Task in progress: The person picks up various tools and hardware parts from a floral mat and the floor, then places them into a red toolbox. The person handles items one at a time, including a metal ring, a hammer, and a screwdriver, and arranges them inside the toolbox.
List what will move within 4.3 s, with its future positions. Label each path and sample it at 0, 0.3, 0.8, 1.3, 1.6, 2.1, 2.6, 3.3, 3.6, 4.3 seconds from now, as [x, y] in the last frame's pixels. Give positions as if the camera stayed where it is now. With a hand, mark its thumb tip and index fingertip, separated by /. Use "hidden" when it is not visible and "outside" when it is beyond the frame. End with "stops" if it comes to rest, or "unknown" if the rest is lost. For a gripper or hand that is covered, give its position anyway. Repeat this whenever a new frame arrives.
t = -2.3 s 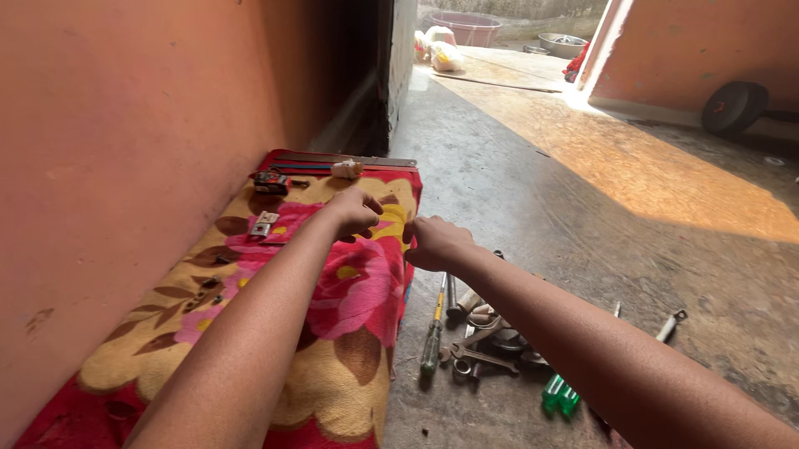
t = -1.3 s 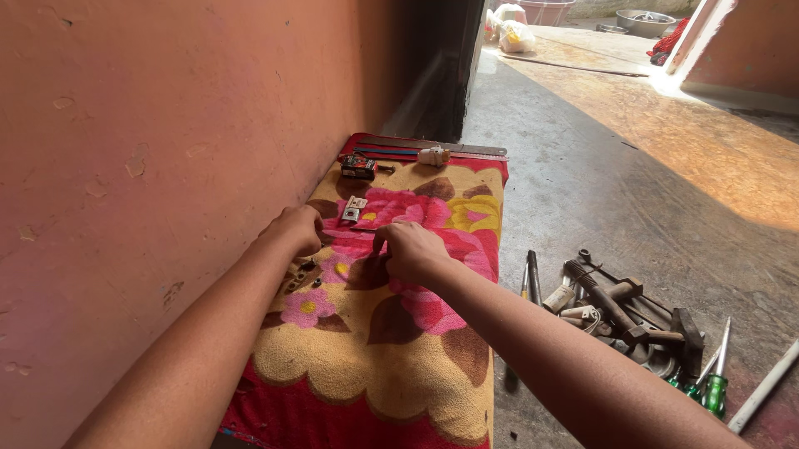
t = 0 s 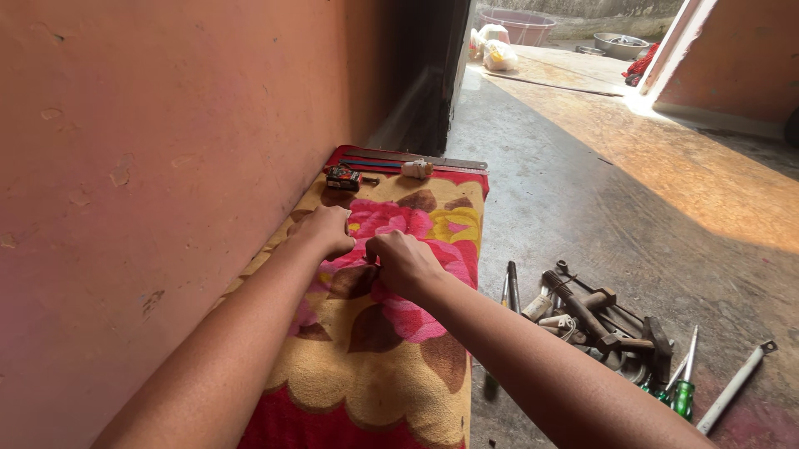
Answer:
left hand: [341, 242]/[349, 221] [385, 240]/[386, 243] [472, 234]/[479, 231] [525, 275]/[526, 275] [523, 329]/[519, 328] [514, 276]/[515, 279] [425, 243]/[430, 243] [304, 256]/[308, 253] [291, 272]/[294, 256] [354, 242]/[349, 241]
right hand: [381, 265]/[371, 258] [411, 270]/[402, 250] [484, 238]/[482, 233] [540, 282]/[537, 263] [548, 310]/[543, 293] [534, 282]/[526, 276] [464, 252]/[456, 245] [344, 267]/[339, 261] [312, 276]/[311, 273] [365, 250]/[366, 248]

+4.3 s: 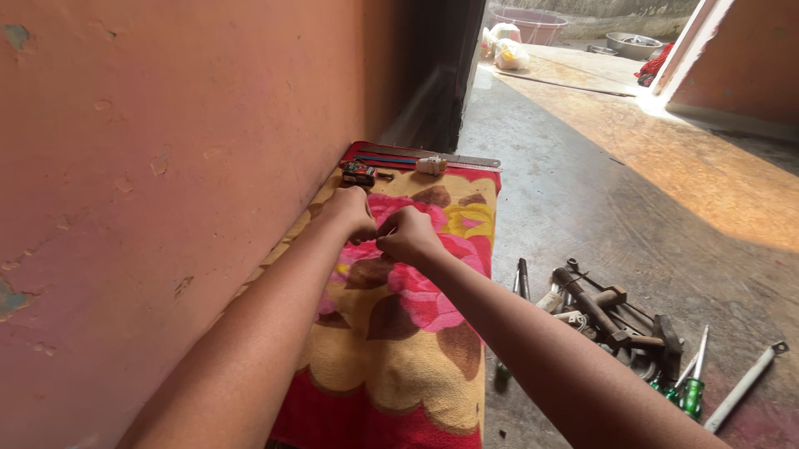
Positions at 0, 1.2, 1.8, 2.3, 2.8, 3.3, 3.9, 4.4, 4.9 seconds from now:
small metal nuts and screws: hidden hidden hidden hidden [309, 277] [357, 254] [407, 231] [505, 230] [532, 291]
left hand: [371, 234]/[366, 233] [540, 312]/[534, 306] [484, 239]/[489, 239] [341, 241]/[349, 237] [298, 281]/[294, 272] [317, 272]/[309, 264] [407, 228]/[406, 225] [493, 204]/[498, 223] [527, 256]/[518, 279]
right hand: [382, 242]/[383, 241] [549, 320]/[550, 317] [503, 256]/[498, 251] [387, 256]/[379, 248] [333, 270]/[326, 260] [336, 272]/[332, 265] [410, 229]/[409, 221] [511, 232]/[506, 224] [543, 299]/[529, 289]

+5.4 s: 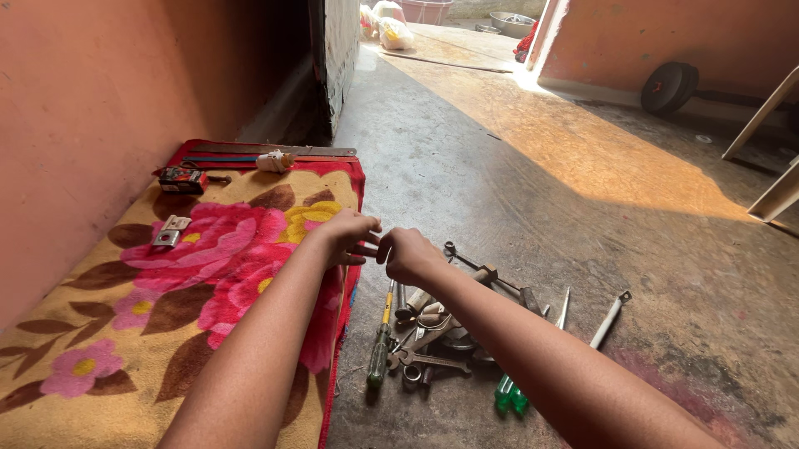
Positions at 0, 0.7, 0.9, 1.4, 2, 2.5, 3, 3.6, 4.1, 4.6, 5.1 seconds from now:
white metal brackets: [170, 231] [178, 221] [181, 219] [187, 212] [191, 216] [261, 208] [375, 242] [437, 308] hidden hidden hidden
left hand: [379, 222]/[380, 232] [157, 169]/[189, 177] [142, 169]/[170, 174] [198, 217]/[194, 201] [181, 195]/[190, 198] [216, 163]/[248, 172] [362, 183]/[381, 201] [371, 208]/[381, 222] [256, 156]/[276, 159] [172, 173]/[180, 167] [217, 197]/[200, 168]
right hand: [397, 268]/[383, 264] [270, 194]/[264, 203] [248, 190]/[242, 196] [206, 222]/[198, 210] [201, 226]/[201, 214] [264, 187]/[256, 189] [365, 221]/[365, 221] [406, 264]/[388, 259] [320, 183]/[312, 175] [268, 203]/[261, 189] [261, 199]/[256, 187]

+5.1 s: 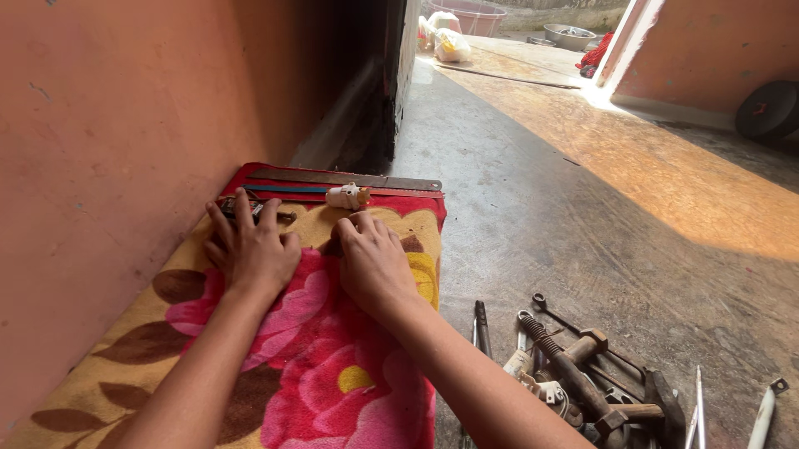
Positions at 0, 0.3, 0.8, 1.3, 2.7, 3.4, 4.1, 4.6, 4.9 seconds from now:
red and black small box: [250, 212] [270, 227] [278, 236] [303, 269] [509, 410] [499, 413] stops
short rusty bolt: [286, 218] [286, 218] [298, 230] hidden hidden hidden hidden hidden hidden
left hand: [290, 237]/[272, 201] [286, 231]/[270, 213] [300, 237]/[279, 224] [325, 265]/[304, 254] [528, 389]/[490, 361] [452, 267]/[452, 260] [322, 251]/[304, 220] [346, 234]/[327, 184] [349, 227]/[335, 188]
right hand: [348, 250]/[343, 234] [345, 253]/[341, 237] [343, 252]/[341, 238] [330, 270]/[323, 251] [580, 385]/[563, 372] [475, 277]/[470, 265] [368, 251]/[386, 213] [357, 245]/[388, 180] [357, 226]/[392, 175]

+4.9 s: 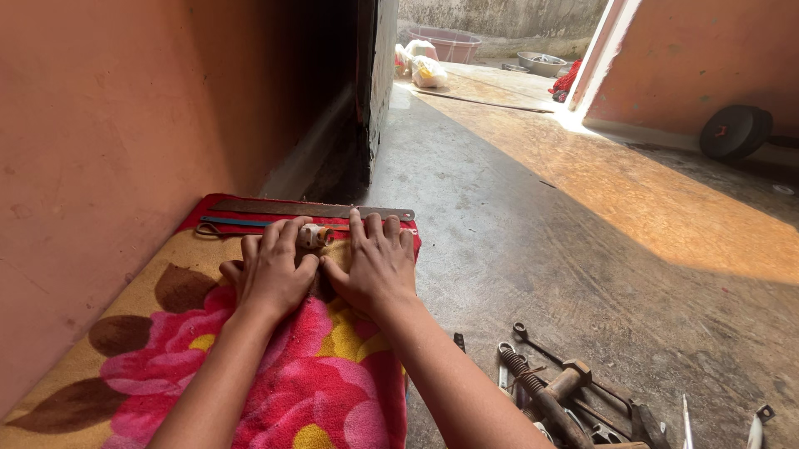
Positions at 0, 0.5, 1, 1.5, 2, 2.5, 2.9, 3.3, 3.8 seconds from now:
white bulb holder: [313, 236] [307, 247] [298, 240] [291, 238] [282, 229] [279, 260] [272, 271] [400, 248] [588, 346]
pair of hacksaw blades: [300, 213] [305, 214] [301, 211] [307, 208] [318, 226] [313, 234] [340, 250] [443, 254] [622, 334]
left hand: [314, 261]/[299, 219] [321, 259]/[290, 242] [311, 250]/[284, 250] [303, 250]/[274, 253] [294, 243]/[267, 251] [284, 275]/[266, 273] [281, 287]/[258, 287] [414, 260]/[402, 271] [594, 359]/[577, 351]
right hand: [322, 261]/[360, 205] [326, 256]/[371, 206] [334, 256]/[374, 208] [328, 252]/[383, 204] [334, 255]/[367, 239] [350, 267]/[359, 264] [393, 287]/[395, 275] [485, 273]/[485, 281] [665, 361]/[670, 377]

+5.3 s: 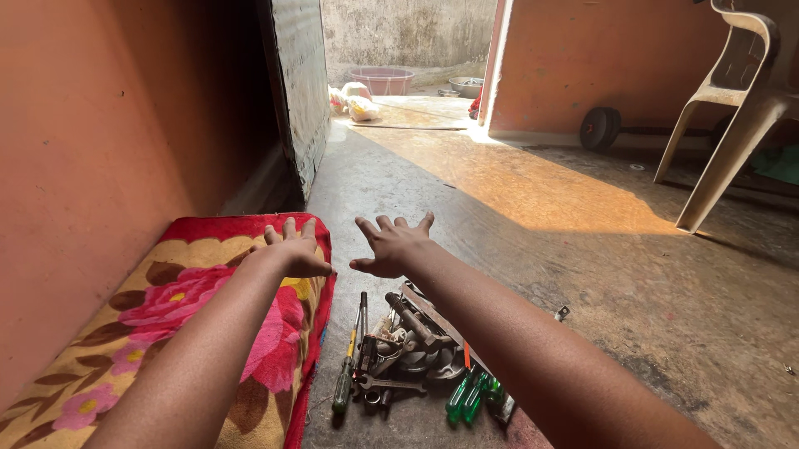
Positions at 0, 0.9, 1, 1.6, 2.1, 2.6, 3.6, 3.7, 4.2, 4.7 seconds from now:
large rusty bolt: [412, 321] [412, 321] [412, 321] [411, 318] [410, 322] [402, 312] [271, 246] [269, 255] [269, 286] [266, 293]
left hand: [334, 274]/[308, 218] [292, 301]/[282, 249] [295, 301]/[284, 253] [306, 318]/[285, 258] [307, 321]/[285, 257] [302, 323]/[290, 262] [268, 270]/[261, 245] [258, 277]/[255, 268] [235, 281]/[241, 284] [223, 312]/[235, 284]
right hand: [350, 265]/[359, 217] [347, 289]/[350, 249] [357, 295]/[361, 257] [431, 347]/[443, 334] [423, 358]/[438, 340] [403, 323]/[424, 308] [278, 237]/[280, 216] [282, 253]/[279, 237] [290, 293]/[282, 277] [331, 328]/[320, 294]

